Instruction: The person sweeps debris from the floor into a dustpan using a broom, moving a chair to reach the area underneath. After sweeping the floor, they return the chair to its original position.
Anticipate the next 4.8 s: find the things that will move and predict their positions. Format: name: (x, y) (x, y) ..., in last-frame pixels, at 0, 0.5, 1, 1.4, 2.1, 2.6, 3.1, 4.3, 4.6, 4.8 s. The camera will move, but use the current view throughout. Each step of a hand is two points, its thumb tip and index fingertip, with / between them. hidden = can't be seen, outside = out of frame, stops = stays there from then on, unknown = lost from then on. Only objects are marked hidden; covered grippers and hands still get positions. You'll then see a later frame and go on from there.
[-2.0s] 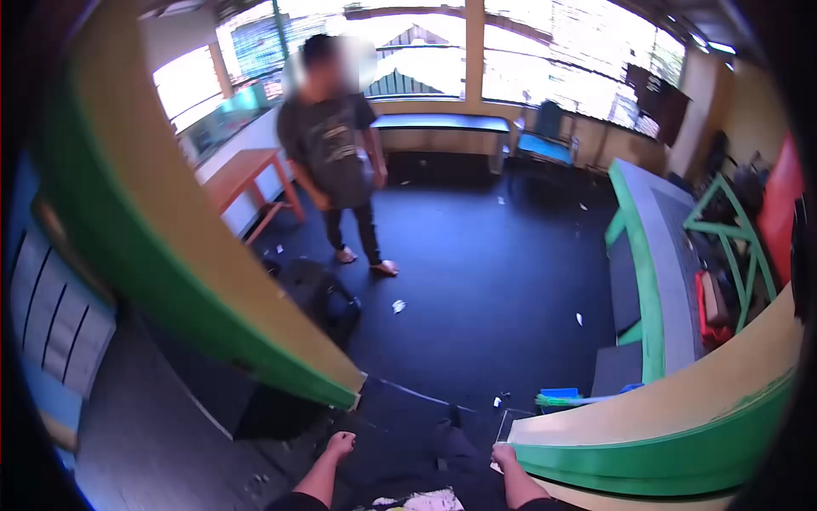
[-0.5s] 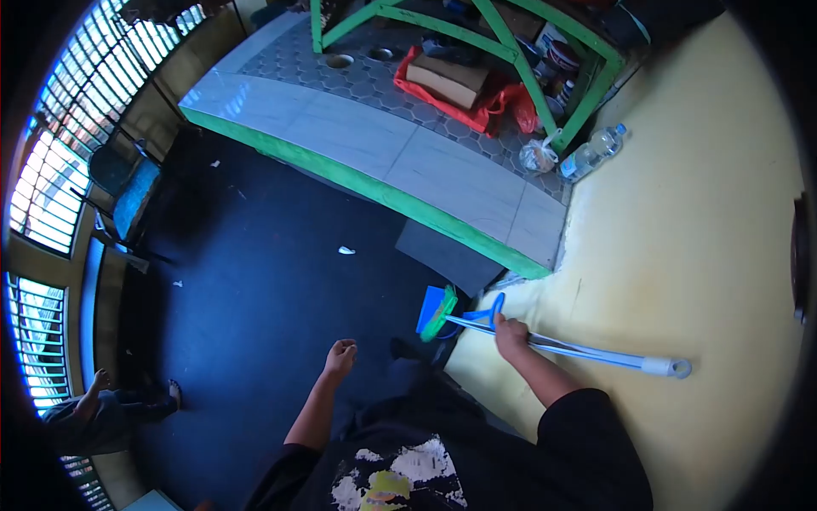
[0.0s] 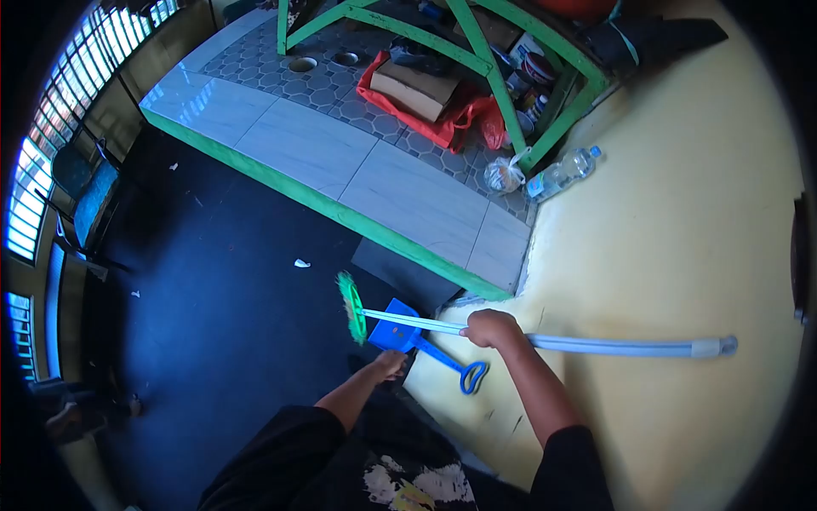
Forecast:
green broom with long white handle: (447, 327) (462, 305) (462, 313) (441, 317) (438, 308) (402, 331) (371, 411) (372, 340) (293, 310) (262, 305)
blue dustpan: (401, 330) (398, 330) (385, 336) (385, 336) (359, 353) (246, 346) (251, 333) (257, 269) (241, 248) (233, 242)
left hand: (409, 354)/(406, 360) (471, 376)/(443, 380) (461, 360)/(461, 373) (457, 338)/(467, 351) (403, 367)/(396, 378) (271, 383)/(267, 380) (213, 350)/(215, 334) (218, 265)/(215, 265) (212, 245)/(214, 243) (214, 236)/(216, 232)
right hand: (464, 336)/(477, 337) (484, 322)/(496, 324) (482, 327)/(494, 326) (463, 329)/(478, 327) (457, 322)/(468, 319) (425, 350)/(434, 342) (377, 437)/(386, 434) (363, 369)/(370, 371) (288, 337)/(293, 341) (265, 329)/(270, 333)

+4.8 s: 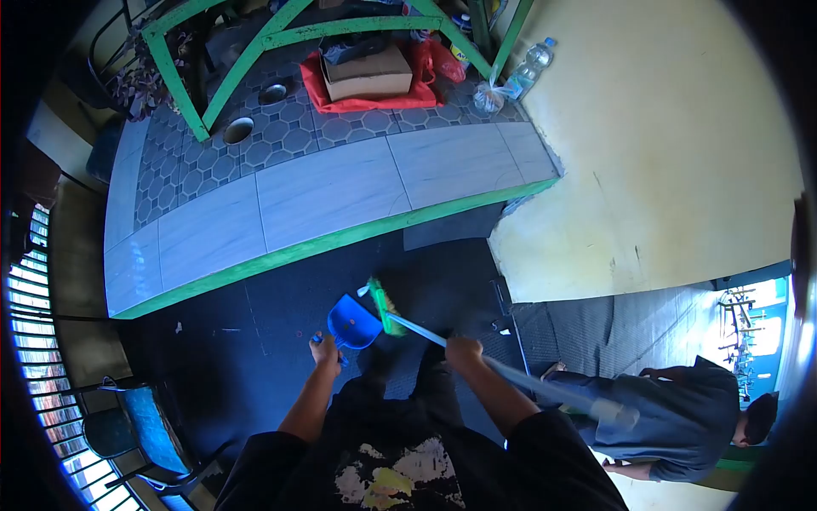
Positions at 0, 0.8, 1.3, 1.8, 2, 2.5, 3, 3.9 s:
green broom with long white handle: (433, 337) (385, 293) (389, 251) (360, 284) (371, 308) (357, 280) (375, 303) (505, 370)
blue dustpan: (351, 323) (322, 324) (295, 329) (283, 332) (280, 335) (290, 333) (300, 331) (329, 345)
left hand: (327, 337)/(321, 333) (316, 344)/(307, 344) (318, 339)/(312, 339) (319, 336)/(315, 336) (315, 339)/(310, 337) (317, 348)/(312, 348) (315, 342)/(312, 343) (300, 339)/(298, 342)
right hand: (451, 351)/(453, 350) (404, 307)/(405, 305) (406, 259)/(410, 257) (381, 290)/(381, 286) (393, 308)/(396, 304) (377, 290)/(378, 280) (396, 315)/(397, 309) (507, 400)/(513, 387)

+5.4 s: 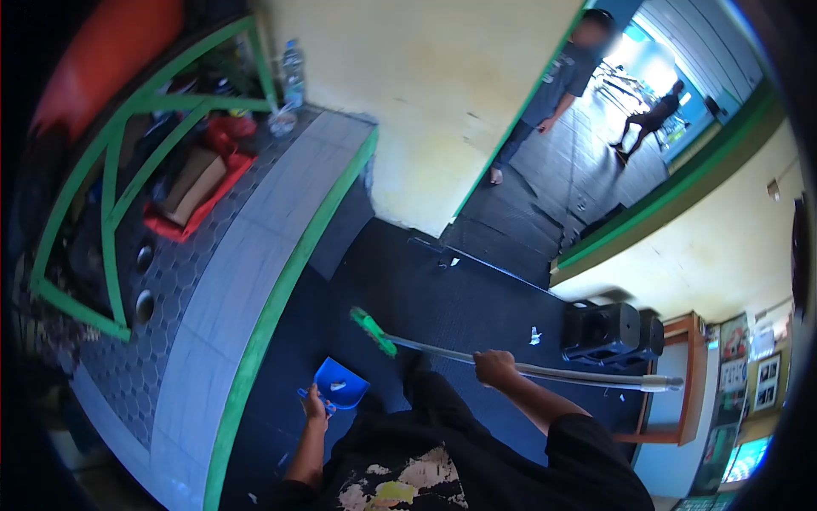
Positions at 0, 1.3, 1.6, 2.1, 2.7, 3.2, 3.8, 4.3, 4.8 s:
green broom with long white handle: (457, 355) (514, 249) (524, 227) (489, 260) (459, 252) (478, 200) (439, 181) (409, 204) (381, 172)
blue dustpan: (337, 386) (428, 243) (420, 244) (412, 245) (402, 255) (400, 257) (385, 260) (367, 262) (381, 259)
left hand: (313, 384)/(318, 392) (422, 242)/(417, 250) (415, 247)/(410, 256) (414, 248)/(409, 258) (405, 257)/(401, 267) (400, 263)/(397, 274) (397, 258)/(394, 270) (396, 256)/(391, 271) (401, 260)/(399, 273)
right hand: (481, 368)/(482, 365) (535, 260)/(532, 260) (540, 237)/(540, 239) (507, 264)/(507, 266) (477, 256)/(479, 254) (493, 208)/(495, 208) (457, 186)/(458, 188) (427, 199)/(429, 198) (395, 167)/(398, 168)

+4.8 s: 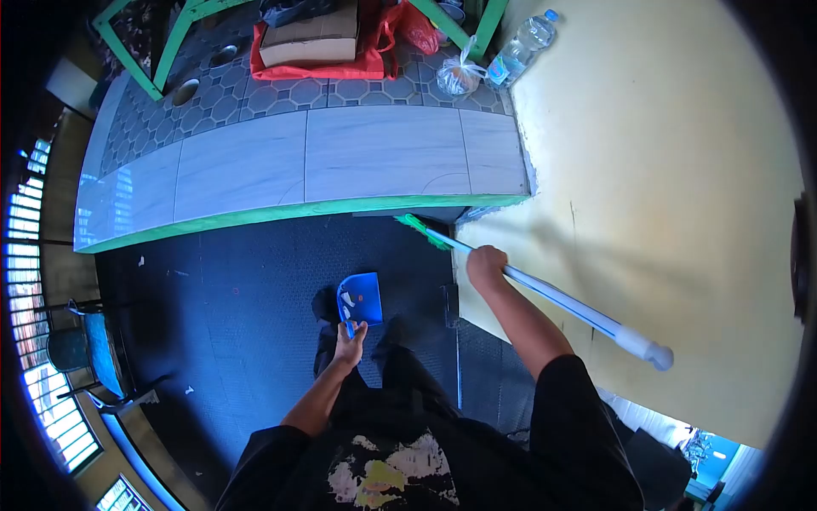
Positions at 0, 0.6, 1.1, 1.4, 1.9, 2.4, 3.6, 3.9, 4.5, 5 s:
green broom with long white handle: (461, 247) (429, 280) (372, 260) (386, 317) (307, 240) (325, 321) (396, 364) (399, 356) (359, 381) (294, 359)
blue dustpan: (359, 300) (340, 347) (321, 356) (310, 363) (264, 360) (244, 370) (240, 370) (241, 366) (234, 370) (225, 377)
left hand: (364, 326)/(355, 327) (336, 358)/(335, 361) (319, 388)/(325, 389) (297, 387)/(305, 386) (269, 394)/(277, 395) (235, 401)/(245, 402) (228, 387)/(237, 389) (236, 373)/(241, 376) (221, 385)/(230, 386) (221, 388)/(229, 391)
right hand: (476, 261)/(478, 265) (460, 290)/(463, 288) (401, 271)/(404, 268) (413, 318)/(416, 316) (336, 249)/(333, 235) (346, 327)/(351, 319) (428, 393)/(433, 380) (422, 378)/(427, 373) (387, 402)/(395, 397) (312, 373)/(319, 368)

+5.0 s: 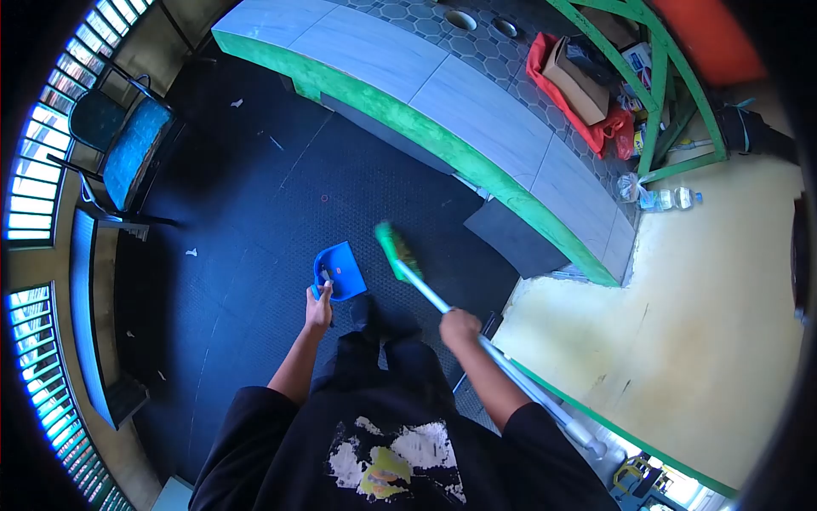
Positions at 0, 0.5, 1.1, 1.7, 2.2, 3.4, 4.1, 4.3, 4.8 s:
green broom with long white handle: (434, 299) (468, 342) (454, 387) (396, 367) (495, 309) (416, 173) (317, 195) (339, 155) (293, 223)
blue dustpan: (337, 273) (335, 284) (328, 310) (288, 307) (303, 302) (262, 280) (239, 275) (234, 278) (238, 270)
left hand: (327, 281)/(324, 289) (324, 284)/(321, 291) (295, 317)/(293, 319) (288, 315)/(286, 321) (286, 316)/(286, 323) (242, 311)/(253, 317) (238, 290)/(244, 296) stops
right hand: (451, 320)/(453, 319) (487, 366)/(490, 361) (463, 414)/(466, 412) (419, 388)/(423, 385) (504, 333)/(506, 335) (445, 185)/(448, 184) (344, 185)/(350, 180) (364, 152)/(371, 149) (315, 212)/(323, 209)

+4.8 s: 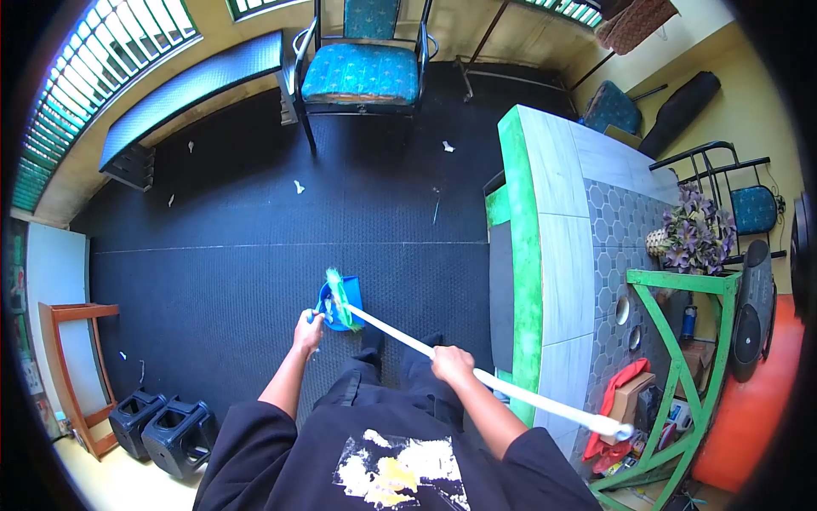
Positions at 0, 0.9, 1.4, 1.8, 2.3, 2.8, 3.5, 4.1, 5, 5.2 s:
green broom with long white handle: (416, 344) (495, 172) (436, 227) (500, 206) (377, 225) (438, 185) (395, 230) (491, 226) (480, 340) (465, 397)
blue dustpan: (341, 304) (383, 215) (368, 204) (344, 203) (335, 203) (308, 210) (326, 208) (326, 204) (352, 194) (389, 195)
left hand: (323, 316)/(318, 316) (344, 229)/(342, 232) (357, 208)/(350, 215) (327, 208)/(323, 215) (329, 207)/(323, 217) (291, 217)/(292, 227) (305, 211)/(302, 220) (305, 209)/(302, 217) (332, 201)/(327, 208) (351, 195)/(347, 201)
right hand: (438, 362)/(441, 361) (503, 188)/(504, 188) (460, 234)/(459, 238) (520, 223)/(521, 224) (395, 232)/(401, 236) (464, 196)/(464, 193) (412, 235)/(420, 246) (507, 249)/(510, 241) (489, 371)/(492, 361) (465, 426)/(462, 426)

